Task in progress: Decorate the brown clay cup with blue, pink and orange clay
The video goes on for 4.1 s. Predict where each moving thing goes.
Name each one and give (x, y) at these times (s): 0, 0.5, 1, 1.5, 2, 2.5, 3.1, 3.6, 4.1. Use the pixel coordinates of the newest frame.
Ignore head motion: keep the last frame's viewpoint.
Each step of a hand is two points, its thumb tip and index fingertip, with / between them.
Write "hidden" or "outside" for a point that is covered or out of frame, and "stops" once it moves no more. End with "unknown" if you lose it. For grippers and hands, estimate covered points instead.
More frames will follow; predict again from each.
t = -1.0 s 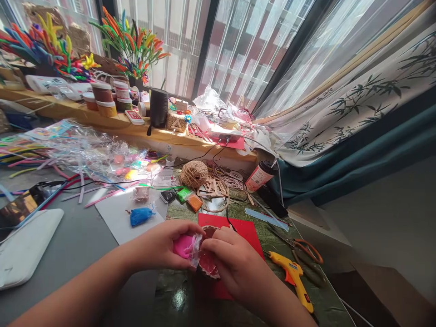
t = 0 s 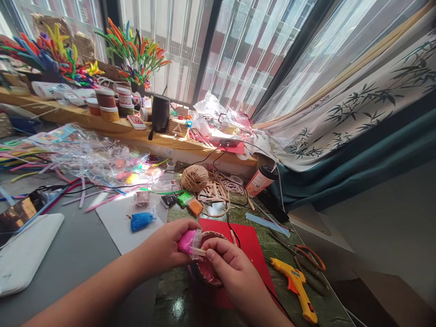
brown clay cup: (206, 263) (206, 263) (206, 263) (198, 233) (196, 233) (196, 238) (196, 245) (192, 241) (192, 232)
wooden craft stick: (200, 252) (228, 231) (242, 244) (235, 225) (215, 237) (211, 236) (214, 243) (211, 241) (203, 225)
bag of pink clay: (190, 243) (176, 217) (166, 217) stops
left hand: (202, 257)/(201, 237) (179, 223)/(180, 210) (202, 288)/(215, 240) (194, 232)/(188, 203) (197, 228)/(188, 205) (192, 228)/(192, 207) (187, 226)/(199, 213) (179, 215)/(195, 227) (187, 218)/(192, 210)
right hand: (203, 247)/(200, 253) (233, 233)/(229, 236) (247, 250)/(243, 247) (240, 231)/(231, 229) (223, 254)/(223, 229) (223, 251)/(214, 230) (233, 265)/(223, 241) (234, 265)/(224, 244) (218, 245)/(211, 221)

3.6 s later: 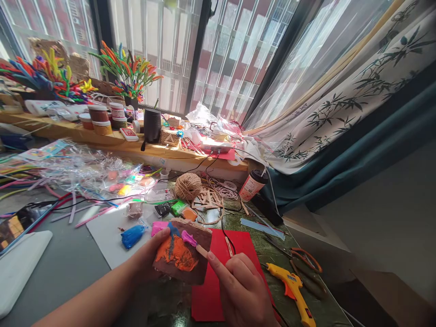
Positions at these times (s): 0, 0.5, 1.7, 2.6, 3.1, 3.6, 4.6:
brown clay cup: (183, 252) (183, 242) (176, 233) (197, 244) (184, 230) (190, 239) (185, 232)
wooden craft stick: (201, 250) (193, 234) (195, 245) (224, 240) (229, 232) (219, 244) (231, 233)
left hand: (170, 226)/(187, 237) (178, 228)/(185, 220) (165, 215)/(184, 222) (182, 259)/(185, 210) (194, 247)/(172, 203) (195, 267)/(186, 210) (174, 237)/(184, 214)
right hand: (224, 273)/(212, 252) (209, 254)/(199, 229) (214, 272)/(206, 246) (204, 229)/(196, 231) (223, 236)/(224, 240) (211, 232)/(195, 239) (223, 228)/(213, 226)

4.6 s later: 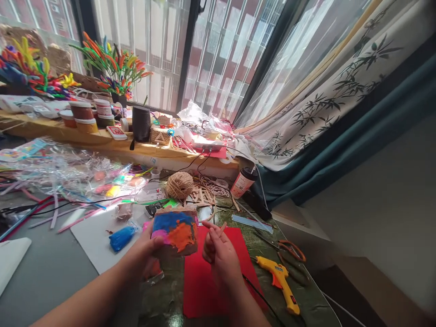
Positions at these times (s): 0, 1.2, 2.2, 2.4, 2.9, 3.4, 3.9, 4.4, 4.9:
brown clay cup: (175, 232) (180, 231) (185, 243) (184, 241) (176, 230) (180, 236) (180, 236) (179, 234) (178, 231)
wooden craft stick: (221, 231) (205, 246) (206, 245) (204, 244) (198, 250) (198, 241) (196, 243) (194, 244) (190, 246)
left hand: (163, 237)/(175, 213) (180, 248)/(164, 206) (185, 263)/(177, 223) (186, 263)/(174, 220) (181, 251)/(162, 207) (184, 259)/(169, 211) (183, 256)/(168, 212) (184, 256)/(167, 211) (182, 251)/(162, 208)
right hand: (212, 226)/(203, 224) (206, 243)/(194, 255) (209, 248)/(203, 265) (206, 247)/(200, 265) (200, 256)/(195, 276) (201, 241)/(196, 261) (198, 246)/(194, 265) (197, 252)/(191, 272) (194, 257)/(187, 276)

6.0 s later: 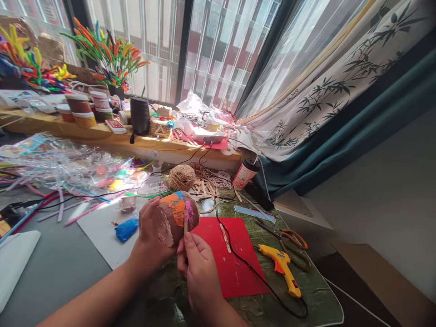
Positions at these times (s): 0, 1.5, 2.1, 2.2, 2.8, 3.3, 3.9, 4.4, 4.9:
wooden craft stick: (186, 227) (194, 219) (194, 218) (194, 218) (189, 227) (184, 234) (188, 226) (189, 232) (205, 218)
left hand: (183, 231)/(157, 198) (184, 233)/(159, 198) (184, 233)/(164, 202) (183, 233)/(164, 202) (184, 233)/(160, 198) (183, 231)/(156, 196) (185, 236)/(163, 198) (185, 232)/(163, 198) (184, 231)/(161, 195)
right hand: (189, 228)/(181, 249) (196, 221)/(191, 243) (195, 217)/(190, 239) (195, 218)/(190, 240) (191, 228)/(186, 251) (187, 239)/(183, 263) (189, 228)/(188, 251) (191, 234)/(190, 258) (211, 225)/(202, 222)

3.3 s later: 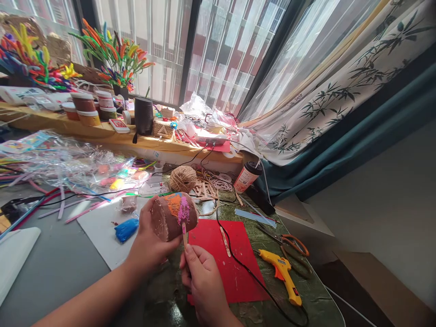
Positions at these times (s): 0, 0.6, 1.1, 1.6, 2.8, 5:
brown clay cup: (174, 216) (180, 221) (179, 220) (178, 219) (177, 222) (182, 223)
wooden craft stick: (185, 236) (189, 228) (189, 234) (206, 221) (192, 207) (201, 212)
left hand: (183, 233)/(157, 197) (185, 238)/(164, 199) (185, 234)/(164, 199) (184, 233)/(162, 196) (186, 235)/(164, 200) (187, 240)/(166, 201)
right hand: (188, 241)/(182, 266) (190, 230)/(188, 254) (191, 237)/(189, 261) (212, 228)/(203, 225) (198, 231)/(191, 203) (212, 234)/(208, 210)

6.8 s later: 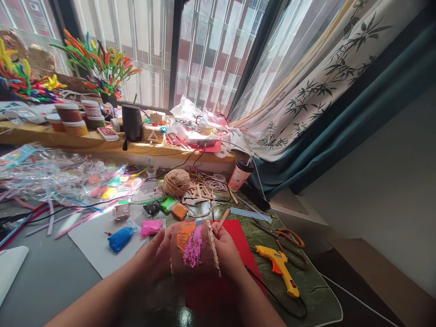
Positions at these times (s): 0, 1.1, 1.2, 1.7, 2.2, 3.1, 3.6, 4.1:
brown clay cup: (194, 249) (189, 253) (188, 253) (188, 257) (188, 258) (187, 251) (186, 248) (187, 253)
wooden craft stick: (223, 220) (217, 236) (215, 236) (197, 243) (198, 245) (206, 239) (197, 246) (201, 244)
left hand: (164, 227)/(185, 221) (184, 295)/(180, 218) (186, 285)/(184, 224) (179, 275)/(184, 229) (184, 277)/(185, 229) (183, 273)/(184, 225) (181, 266)/(182, 223) (182, 272)/(182, 224)
right hand: (203, 229)/(216, 236) (217, 231)/(215, 249) (216, 231)/(215, 250) (204, 241)/(212, 258) (201, 241)/(218, 258) (214, 238)/(225, 259) (201, 247)/(214, 269) (208, 243)/(220, 262)

